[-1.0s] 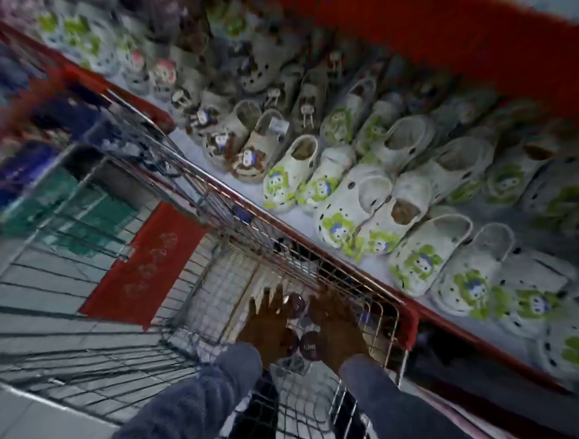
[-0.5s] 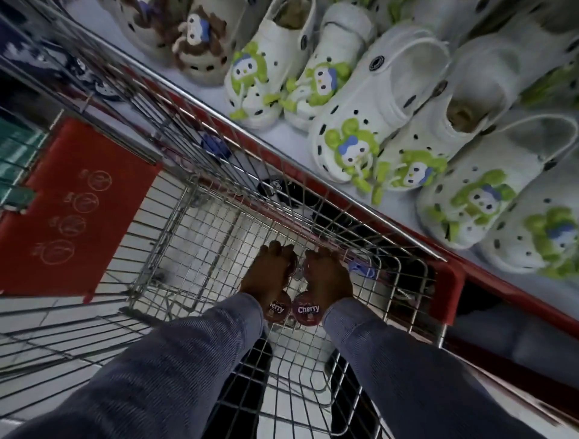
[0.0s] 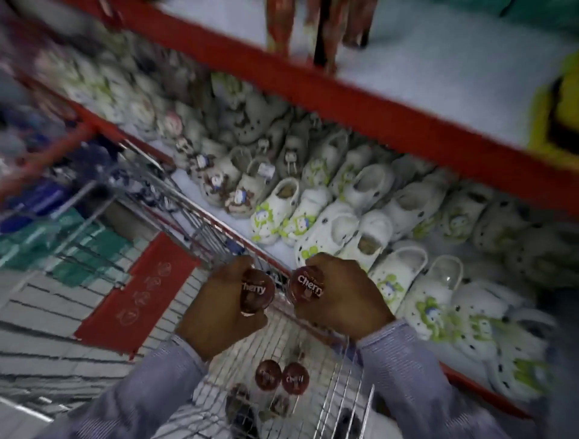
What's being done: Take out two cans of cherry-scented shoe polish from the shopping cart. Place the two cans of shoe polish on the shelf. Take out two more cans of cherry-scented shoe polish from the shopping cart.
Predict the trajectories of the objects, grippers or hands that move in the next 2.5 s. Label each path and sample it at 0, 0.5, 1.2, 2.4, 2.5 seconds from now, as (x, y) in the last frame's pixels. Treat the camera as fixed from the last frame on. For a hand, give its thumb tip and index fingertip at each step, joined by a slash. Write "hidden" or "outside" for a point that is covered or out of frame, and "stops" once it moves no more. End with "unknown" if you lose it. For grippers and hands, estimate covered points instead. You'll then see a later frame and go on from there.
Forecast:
Cherry shoe polish tin: (255, 291) (354, 48) (413, 51) hidden hidden
Cherry shoe polish tin: (307, 285) (512, 33) (462, 58) hidden hidden
left hand: (260, 317)/(264, 271) (365, 109)/(363, 2) (430, 57)/(404, 14) (276, 375)/(268, 336) (273, 386)/(274, 347)
right hand: (292, 315)/(303, 271) (466, 76)/outside (451, 66)/(474, 48) (289, 389)/(291, 342) (292, 387)/(291, 346)

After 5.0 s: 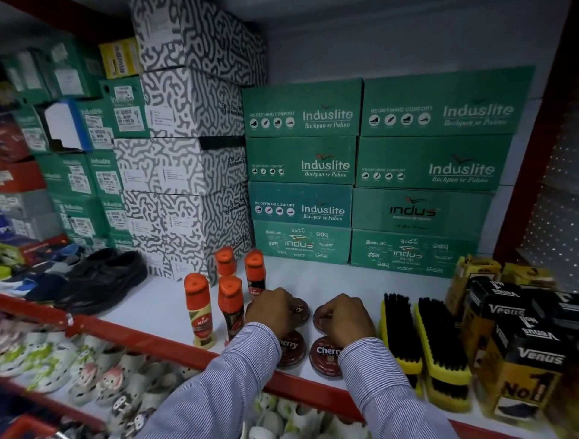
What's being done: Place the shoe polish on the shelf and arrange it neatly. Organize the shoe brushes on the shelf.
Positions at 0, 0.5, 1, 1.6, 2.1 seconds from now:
yellow shoe brush with black bristles: (400, 332) (400, 332) (400, 332) (400, 332) (423, 344)
left hand: (305, 313)/(289, 309) (300, 352)/(300, 334) (300, 355)/(294, 336) (312, 344)/(306, 318) (396, 361)/(414, 332)
right hand: (325, 329)/(313, 325) (322, 369)/(317, 351) (319, 368)/(315, 349) (346, 342)/(342, 320) (448, 363)/(419, 320)

